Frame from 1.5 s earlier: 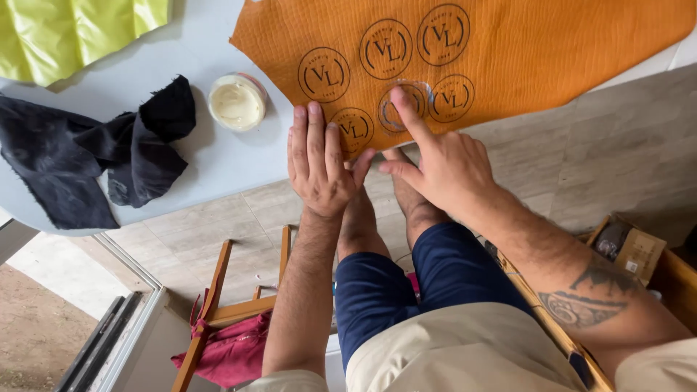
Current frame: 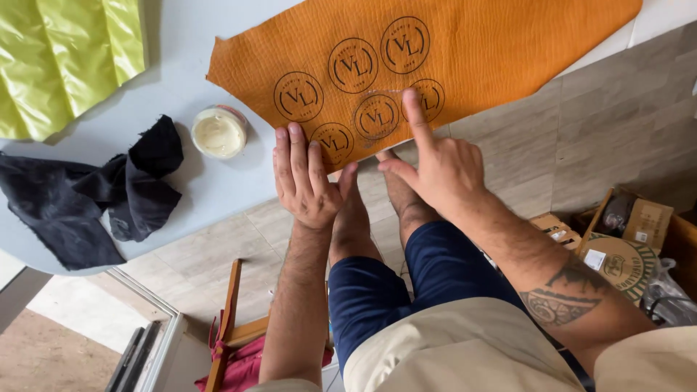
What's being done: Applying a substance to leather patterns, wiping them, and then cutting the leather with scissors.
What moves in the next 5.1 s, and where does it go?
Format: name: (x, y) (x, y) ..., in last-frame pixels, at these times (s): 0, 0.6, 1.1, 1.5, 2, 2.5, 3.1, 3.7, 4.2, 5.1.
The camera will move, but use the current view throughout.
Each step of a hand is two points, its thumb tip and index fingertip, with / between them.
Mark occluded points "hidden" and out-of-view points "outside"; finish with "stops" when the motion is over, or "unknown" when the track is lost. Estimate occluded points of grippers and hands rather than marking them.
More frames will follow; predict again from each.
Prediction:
small jar of cream: (219, 132) (219, 132) (219, 132) (219, 132) (219, 132) (219, 132) (219, 132) (219, 132) (222, 139) (232, 137)
left hand: (359, 168)/(316, 141) (358, 167)/(315, 139) (354, 165)/(310, 140) (354, 173)/(309, 148) (349, 168)/(312, 145) (351, 167)/(316, 146) (356, 164)/(311, 137) (254, 124)/(168, 148) (252, 119)/(176, 146) (261, 120)/(185, 144)
right hand: (381, 167)/(407, 92) (399, 166)/(437, 94) (430, 177)/(438, 113) (460, 143)/(434, 102) (426, 169)/(414, 113) (424, 149)/(424, 83) (433, 154)/(435, 86) (468, 166)/(471, 88) (461, 141)/(436, 90) (431, 151)/(436, 87)

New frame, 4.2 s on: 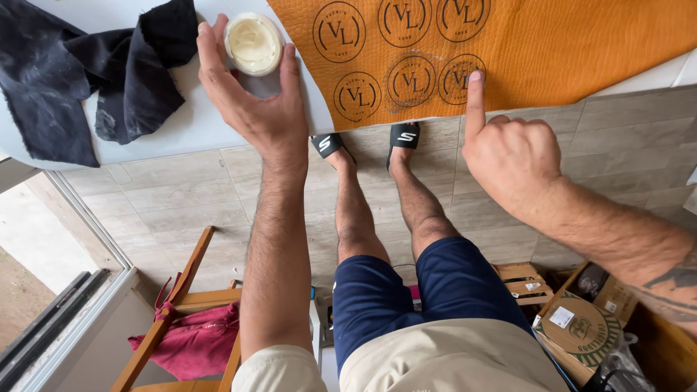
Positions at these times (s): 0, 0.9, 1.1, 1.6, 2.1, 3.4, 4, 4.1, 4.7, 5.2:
small jar of cream: (253, 45) (265, 45) (269, 44) (268, 45) (265, 46) (267, 49) (389, 92) (372, 84) (275, 39) (267, 34)
left hand: (287, 44)/(201, 34) (296, 47)/(211, 36) (298, 45)/(215, 34) (294, 45)/(217, 37) (297, 46)/(216, 39) (304, 49)/(228, 39) (406, 111)/(362, 108) (388, 88)/(336, 95) (305, 45)/(210, 28) (302, 43)/(207, 26)
right hand: (487, 139)/(480, 76) (456, 139)/(483, 69) (456, 133)/(482, 61) (435, 146)/(445, 78) (441, 157)/(458, 86) (435, 150)/(452, 89) (423, 157)/(482, 76) (459, 148)/(543, 55) (454, 150)/(508, 84) (438, 146)/(476, 85)

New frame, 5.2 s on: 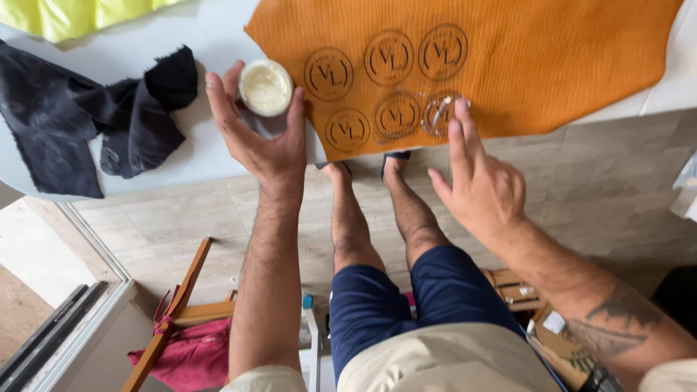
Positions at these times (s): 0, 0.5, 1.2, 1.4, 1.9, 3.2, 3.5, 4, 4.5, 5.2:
right hand: (426, 172)/(458, 122) (422, 163)/(466, 102) (419, 185)/(467, 122) (428, 183)/(469, 118) (444, 167)/(477, 111) (434, 182)/(469, 121) (424, 181)/(455, 119) (429, 173)/(474, 106) (391, 177)/(421, 111) (370, 173)/(391, 123)

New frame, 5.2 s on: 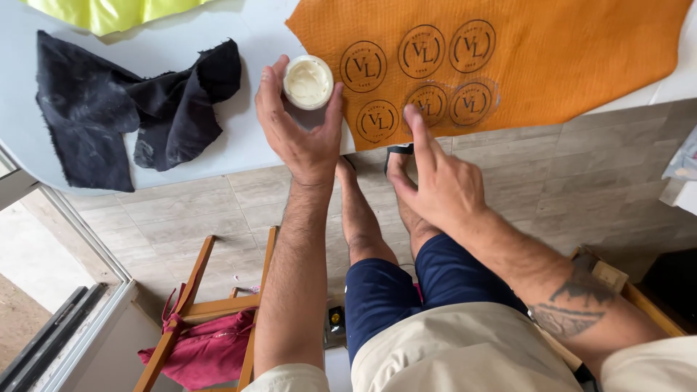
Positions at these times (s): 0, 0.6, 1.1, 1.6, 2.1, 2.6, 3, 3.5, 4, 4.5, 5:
small jar of cream: (307, 84) (308, 83) (312, 85) (291, 91) (294, 86) (296, 88) (295, 89) (295, 94) (297, 87) stops
left hand: (337, 82)/(267, 73) (336, 82)/(267, 73) (345, 83)/(268, 70) (327, 84)/(239, 91) (326, 86)/(251, 86) (329, 82)/(254, 78) (328, 83)/(252, 83) (322, 90)/(254, 93) (324, 85)/(255, 84) (326, 84)/(257, 81) (329, 84)/(253, 68)
right hand: (396, 163)/(421, 114) (403, 157)/(447, 89) (408, 170)/(440, 99) (441, 158)/(487, 91) (438, 163)/(489, 105) (451, 177)/(484, 112) (452, 186)/(465, 115) (441, 168)/(489, 91) (435, 180)/(473, 113) (417, 166)/(463, 101) (414, 152)/(448, 91)

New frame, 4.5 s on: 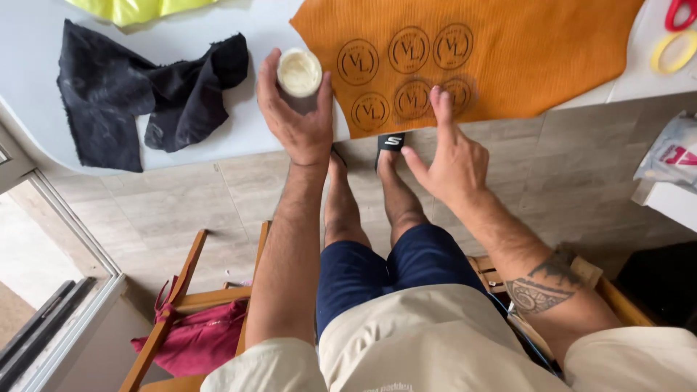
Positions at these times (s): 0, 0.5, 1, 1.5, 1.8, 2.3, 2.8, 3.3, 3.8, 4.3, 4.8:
small jar of cream: (298, 74) (297, 71) (295, 73) (300, 80) (367, 174) (527, 206) (486, 199) (290, 173) (208, 174) (123, 177) (96, 136)
yellow jar lid: (674, 51) (674, 51) (674, 51) (674, 51) (674, 51) (603, 106) (502, 163) (315, 156) (255, 150) (247, 118) (244, 86)
left hand: (325, 72)/(265, 66) (328, 72)/(262, 54) (327, 74)/(264, 56) (333, 82)/(263, 59) (396, 180)/(335, 150) (569, 227)/(518, 174) (526, 216)/(475, 161) (348, 189)/(246, 116) (282, 187)/(146, 107) (169, 214)/(129, 150) (110, 140)/(114, 124)
right hand: (405, 150)/(446, 92) (403, 137)/(433, 82) (389, 166)/(411, 109) (565, 173)/(676, 153) (653, 82)/outside (607, 138)/outside (513, 215)/(554, 147) (298, 213)/(244, 18) (168, 218)/outside (240, 157)/(273, 16) (248, 103)/(281, 4)

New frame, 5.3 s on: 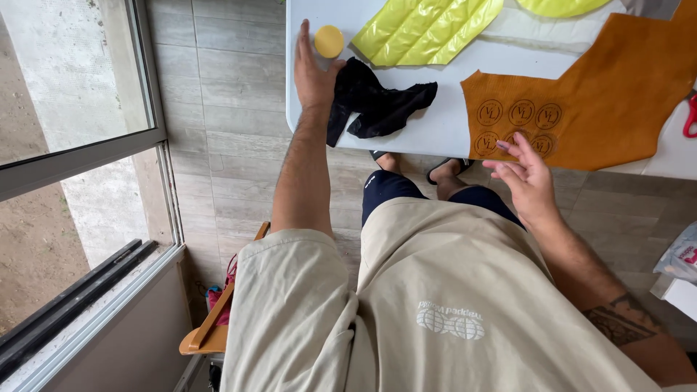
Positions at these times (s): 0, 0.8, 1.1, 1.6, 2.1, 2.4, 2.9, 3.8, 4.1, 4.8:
black cloth rag: (376, 102) (403, 147) (474, 196) (546, 237) (480, 215) (491, 209) (510, 208) (532, 220) (549, 230) (520, 188)
left hand: (343, 63)/(303, 21) (412, 168)/(418, 155) (475, 219)/(486, 207) (529, 272)/(552, 255) (479, 254)/(501, 212) (492, 250)/(525, 217) (489, 237)/(519, 229) (534, 253)/(557, 247) (584, 296)/(605, 294) (459, 218)/(479, 212)
right hand: (499, 165)/(517, 133) (475, 232)/(499, 193) (529, 266)/(518, 273) (600, 318)/(638, 254) (560, 313)/(613, 261) (511, 292)/(510, 236) (561, 301)/(539, 248) (608, 251)/(649, 200) (533, 226)/(560, 183) (572, 202)/(584, 198)

